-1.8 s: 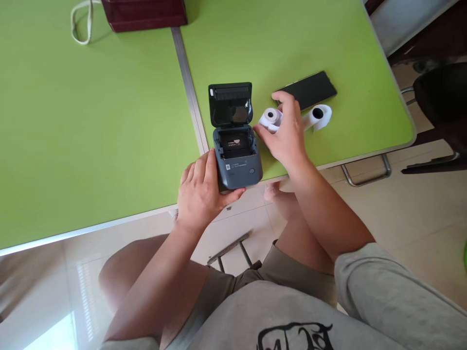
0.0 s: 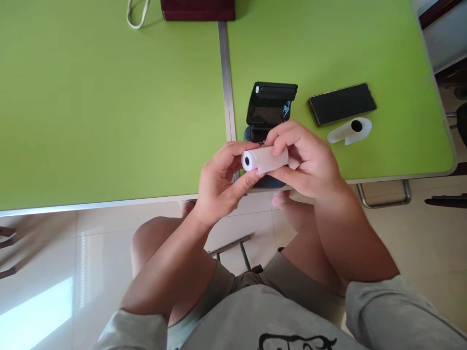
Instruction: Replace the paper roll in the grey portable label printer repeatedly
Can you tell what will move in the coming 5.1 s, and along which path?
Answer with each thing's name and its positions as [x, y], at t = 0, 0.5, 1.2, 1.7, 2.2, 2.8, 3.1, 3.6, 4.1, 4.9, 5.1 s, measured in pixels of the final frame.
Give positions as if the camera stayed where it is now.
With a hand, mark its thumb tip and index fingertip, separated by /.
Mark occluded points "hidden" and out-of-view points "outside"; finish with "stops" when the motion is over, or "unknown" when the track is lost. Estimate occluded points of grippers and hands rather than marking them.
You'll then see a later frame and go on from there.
grey portable label printer: [267, 134] [267, 134] [267, 134] [267, 134] [268, 149] [268, 148] [269, 154] stops
white paper roll with narrow core: [265, 159] [265, 158] [272, 159] [286, 132] [267, 139] [268, 152] [268, 164] hidden hidden hidden hidden
left hand: [267, 173]/[260, 151] [267, 146]/[275, 146] [257, 133]/[290, 149] [236, 132]/[238, 142] [268, 177]/[244, 132] [262, 187]/[260, 161] [263, 188]/[259, 165] [263, 189]/[259, 147] [267, 190]/[258, 146] [268, 195]/[249, 145] [268, 192]/[247, 145]
right hand: [264, 169]/[273, 161] [271, 163]/[283, 162] [272, 164]/[285, 178] [289, 134]/[293, 130] [273, 138]/[274, 143] [298, 129]/[296, 105] [314, 114]/[308, 93] [272, 146]/[270, 127] [272, 149]/[271, 126] [282, 148]/[276, 123] [274, 160]/[278, 122]

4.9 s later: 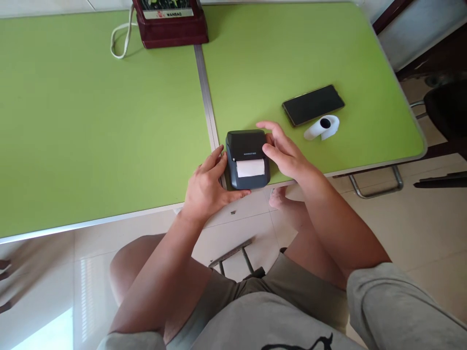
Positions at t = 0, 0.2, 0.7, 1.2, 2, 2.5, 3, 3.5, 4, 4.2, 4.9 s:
grey portable label printer: [247, 159] [247, 160] [247, 155] [247, 154] [247, 151] [246, 150] [249, 151] [246, 152] [244, 153] [246, 153] [246, 160]
white paper roll with narrow core: hidden hidden [248, 150] [248, 152] [284, 129] [278, 123] stops
thin white paper roll with wide black core: [322, 127] [322, 127] [322, 127] [322, 127] [322, 127] [322, 127] [286, 134] [251, 140] [242, 150] [246, 154] hidden
left hand: [253, 196]/[232, 151] [253, 193]/[230, 151] [252, 192]/[230, 151] [252, 192]/[231, 154] [248, 191]/[228, 152] [251, 190]/[230, 150] [253, 190]/[228, 151] [253, 192]/[230, 152] [252, 191]/[231, 153] [249, 191]/[242, 160] [248, 191]/[245, 165]
right hand: [259, 150]/[253, 129] [254, 163]/[254, 128] [253, 118]/[257, 121] [254, 152]/[240, 142] [266, 133]/[276, 133] [302, 125]/[309, 105] unknown

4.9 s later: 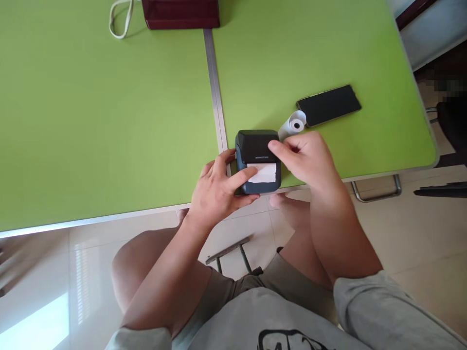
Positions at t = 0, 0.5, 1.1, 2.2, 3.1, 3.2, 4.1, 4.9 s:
white paper roll with narrow core: [293, 125] [293, 125] [293, 125] [293, 125] [293, 125] [293, 125] [294, 125] [294, 142]
thin white paper roll with wide black core: hidden hidden hidden [259, 154] [348, 140] [333, 145] [342, 134] [342, 134]
left hand: [255, 193]/[255, 166] [254, 192]/[243, 152] [250, 191]/[239, 149] stops
right hand: [267, 141]/[298, 162] [257, 148]/[280, 171] [263, 141]/[282, 175] [271, 141]/[268, 141] [317, 141]/[332, 146] [311, 146]/[327, 153] [281, 134]/[293, 109] [285, 150]/[284, 134]

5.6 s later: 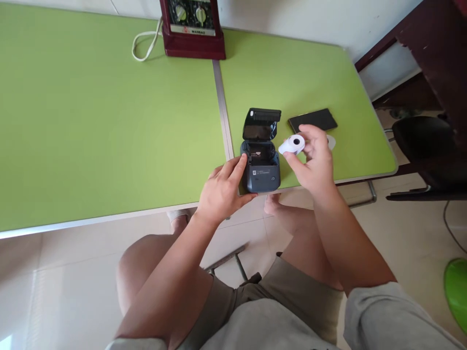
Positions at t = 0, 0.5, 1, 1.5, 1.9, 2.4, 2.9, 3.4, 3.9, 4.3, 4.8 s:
white paper roll with narrow core: [293, 145] [262, 148] [262, 162] hidden hidden hidden hidden [260, 158] [262, 157] [313, 152] [298, 143]
left hand: [252, 192]/[246, 154] [253, 193]/[245, 155] [252, 191]/[258, 167] [252, 191]/[257, 167] [248, 192]/[252, 160] [249, 192]/[240, 153] [250, 191]/[241, 154] stops
right hand: [281, 155]/[291, 129] [265, 152]/[263, 151] [275, 159]/[275, 157] [277, 149]/[276, 139] [266, 157]/[267, 139] [278, 146]/[269, 139] [264, 160]/[269, 135] [274, 138]/[272, 131] [264, 159]/[258, 146] [299, 155]/[305, 148] [282, 148]/[288, 136]

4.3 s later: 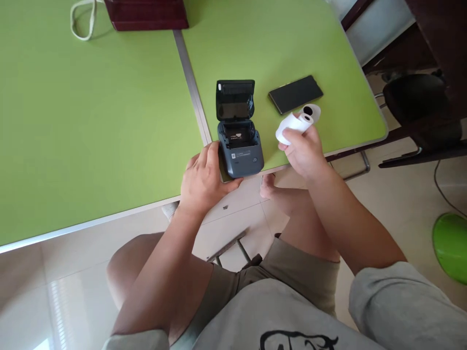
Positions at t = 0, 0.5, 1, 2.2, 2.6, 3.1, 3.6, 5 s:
white paper roll with narrow core: [293, 127] [277, 119] [279, 113] stops
thin white paper roll with wide black core: [311, 112] [311, 112] [311, 112] [237, 136] [242, 145] hidden hidden [240, 140]
left hand: [242, 179]/[219, 144] [244, 178]/[220, 144] [244, 177]/[218, 144] [242, 180]/[218, 143] [237, 179]/[237, 151] [236, 177]/[239, 154] [236, 179]/[232, 142] [250, 175]/[216, 141]
right hand: [280, 133]/[288, 125] [265, 128]/[269, 114] [297, 121]/[309, 95] [244, 134]/[241, 137] [253, 140]/[246, 139] [263, 127]/[275, 146] [244, 136]/[266, 139] [243, 136]/[235, 131]

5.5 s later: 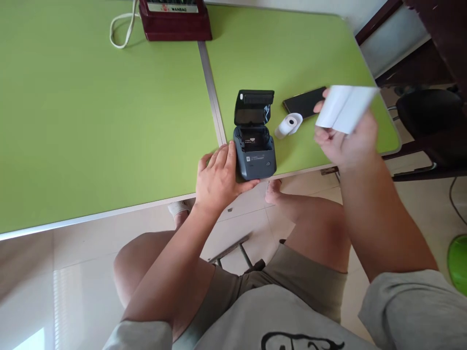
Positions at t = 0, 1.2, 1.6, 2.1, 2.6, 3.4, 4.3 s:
white paper roll with narrow core: [289, 125] [290, 124] [279, 129] [293, 129] [292, 130] [287, 131] [255, 148]
thin white paper roll with wide black core: [337, 108] [326, 125] stops
left hand: [262, 178]/[232, 142] [262, 176]/[234, 140] [263, 178]/[233, 140] [261, 178]/[232, 141] [262, 178]/[232, 141] [261, 178]/[231, 141] [258, 181]/[252, 154]
right hand: [333, 100]/[310, 105] [277, 130]/[284, 116] [277, 142]/[274, 130] [284, 141]/[293, 118] [285, 139]/[289, 119] [286, 140]/[300, 113] [266, 159]/[264, 158]

